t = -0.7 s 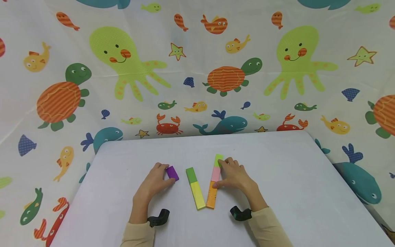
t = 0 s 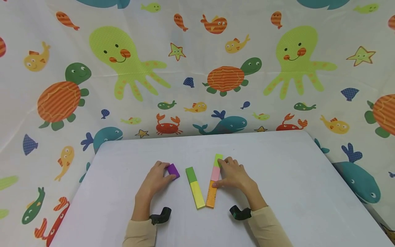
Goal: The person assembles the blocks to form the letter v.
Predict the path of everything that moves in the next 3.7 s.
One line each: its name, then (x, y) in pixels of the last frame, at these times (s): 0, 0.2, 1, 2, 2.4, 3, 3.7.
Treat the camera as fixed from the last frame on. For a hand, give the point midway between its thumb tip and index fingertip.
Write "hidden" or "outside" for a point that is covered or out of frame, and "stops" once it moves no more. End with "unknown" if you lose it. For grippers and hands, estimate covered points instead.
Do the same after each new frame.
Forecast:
purple block: (173, 171) (174, 169) (176, 167) (183, 161) (185, 161) stops
left hand: (168, 171) (169, 169) (172, 164) (179, 158) (181, 158) stops

